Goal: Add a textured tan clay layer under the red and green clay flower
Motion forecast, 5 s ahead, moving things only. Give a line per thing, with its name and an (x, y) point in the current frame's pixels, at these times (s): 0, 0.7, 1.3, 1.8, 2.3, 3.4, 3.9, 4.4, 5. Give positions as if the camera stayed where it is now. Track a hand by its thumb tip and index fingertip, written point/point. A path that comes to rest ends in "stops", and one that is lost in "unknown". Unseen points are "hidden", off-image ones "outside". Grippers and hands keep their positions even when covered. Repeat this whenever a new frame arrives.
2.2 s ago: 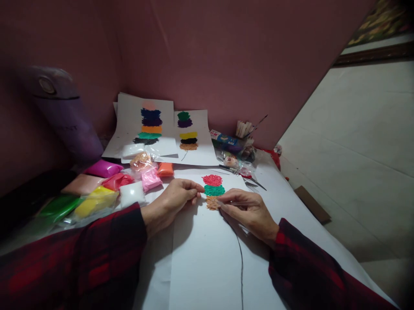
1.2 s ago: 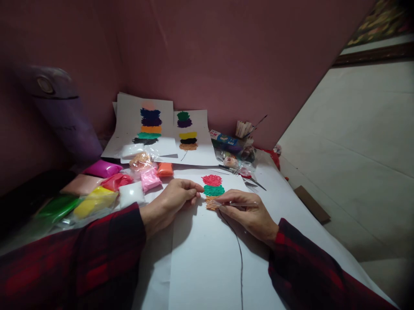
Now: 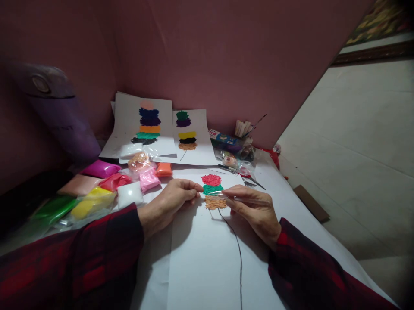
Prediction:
clear plastic fork: (228, 196) (227, 194) (226, 193) (238, 187) (251, 183) (238, 190) (239, 190) (241, 190) (243, 191)
left hand: (199, 196)/(204, 192) (212, 207)/(209, 208) (213, 199)/(214, 196) (208, 189)/(200, 201) (205, 197)/(202, 195) (208, 195)/(205, 200) (207, 196)/(204, 200) (206, 197)/(202, 202) (205, 197)/(204, 198)
right hand: (226, 202)/(223, 194) (228, 200)/(226, 191) (229, 202)/(227, 193) (238, 192)/(236, 189) (234, 186)/(238, 186) (225, 199)/(225, 201) (228, 201)/(226, 203) (231, 202)/(229, 203) (235, 202)/(233, 202)

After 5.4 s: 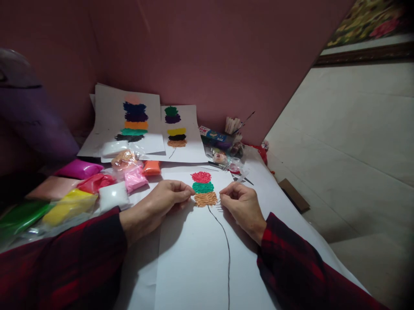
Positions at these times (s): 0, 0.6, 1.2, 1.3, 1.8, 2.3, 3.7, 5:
clear plastic fork: (232, 187) (229, 187) (230, 187) (230, 187) (232, 187) (236, 186) (247, 182) (233, 182)
left hand: (195, 194)/(194, 196) (196, 194)/(192, 197) (196, 193)/(193, 196) (197, 193)/(193, 196) (197, 193)/(194, 195) (195, 194)/(194, 195) (192, 182)/(189, 196) (196, 188)/(193, 191)
right hand: (223, 197)/(222, 197) (218, 197)/(217, 199) (221, 198)/(220, 199) (222, 198)/(220, 200) (225, 199)/(223, 199) (226, 196)/(225, 197) (230, 183)/(232, 183) (224, 188)/(222, 191)

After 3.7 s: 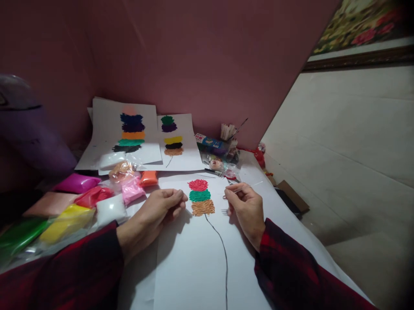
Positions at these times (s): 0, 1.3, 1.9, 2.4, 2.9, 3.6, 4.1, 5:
clear plastic fork: (241, 189) (229, 190) (230, 189) (230, 188) (229, 188) (229, 188) (228, 188) (239, 184)
left hand: (188, 192)/(185, 206) (192, 198)/(189, 201) (193, 199)/(190, 202) (193, 199)/(190, 201) (192, 200)/(189, 202) (191, 199)/(189, 201) (191, 199)/(188, 202) (186, 196)/(190, 194)
right hand: (226, 191)/(228, 191) (220, 196)/(218, 199) (222, 197)/(219, 199) (221, 194)/(220, 196) (220, 194)/(218, 197) (219, 194)/(219, 196) (219, 194)/(218, 196) (224, 185)/(226, 188)

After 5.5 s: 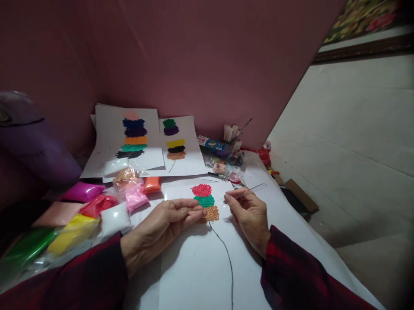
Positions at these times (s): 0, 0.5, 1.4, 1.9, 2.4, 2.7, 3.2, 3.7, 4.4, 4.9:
clear plastic fork: (244, 192) (243, 192) (239, 202) (233, 211) (244, 198) (242, 198) (239, 199) (233, 200) (229, 202) (226, 203)
left hand: (194, 214)/(199, 203) (198, 207)/(202, 216) (204, 215)/(205, 217) (213, 226)/(215, 227) (197, 210)/(194, 210) (190, 196)/(187, 211) (196, 203)/(190, 214) (195, 203)/(191, 210) (193, 200)/(190, 206) (192, 201)/(190, 206)
right hand: (226, 196)/(228, 197) (226, 197)/(228, 197) (220, 205)/(222, 205) (213, 217)/(212, 217) (226, 201)/(229, 201) (225, 201)/(227, 202) (222, 202)/(223, 205) (218, 205)/(219, 208) (216, 208)/(217, 212) (211, 211)/(213, 215)

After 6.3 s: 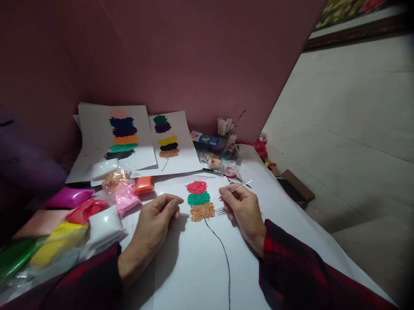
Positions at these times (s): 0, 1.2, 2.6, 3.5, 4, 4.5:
clear plastic fork: (233, 191) (226, 184) (225, 205) (202, 217) stops
left hand: (182, 198)/(182, 205) (184, 196)/(181, 212) stops
right hand: (221, 188)/(222, 193) (221, 193)/(222, 195) (242, 213)/(242, 213) (239, 183)/(232, 185) (236, 185)/(228, 184) (223, 187)/(222, 187)

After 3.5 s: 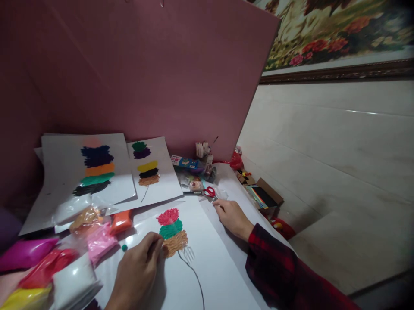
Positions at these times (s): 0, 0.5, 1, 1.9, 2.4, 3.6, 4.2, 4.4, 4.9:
clear plastic fork: (184, 246) (184, 246) (184, 246) (185, 251) (206, 208) (205, 216) stops
thin toothpick: hidden hidden (203, 214) hidden hidden (175, 210) (175, 213) stops
left hand: (162, 240)/(162, 250) (162, 241)/(162, 251) (161, 237)/(162, 248) (156, 234)/(164, 233) stops
right hand: (217, 206)/(211, 208) (214, 208)/(208, 207) (202, 215)/(201, 216) (190, 253)/(197, 253) (214, 212)/(216, 213) (178, 209)/(173, 212) (175, 213)/(170, 216) stops

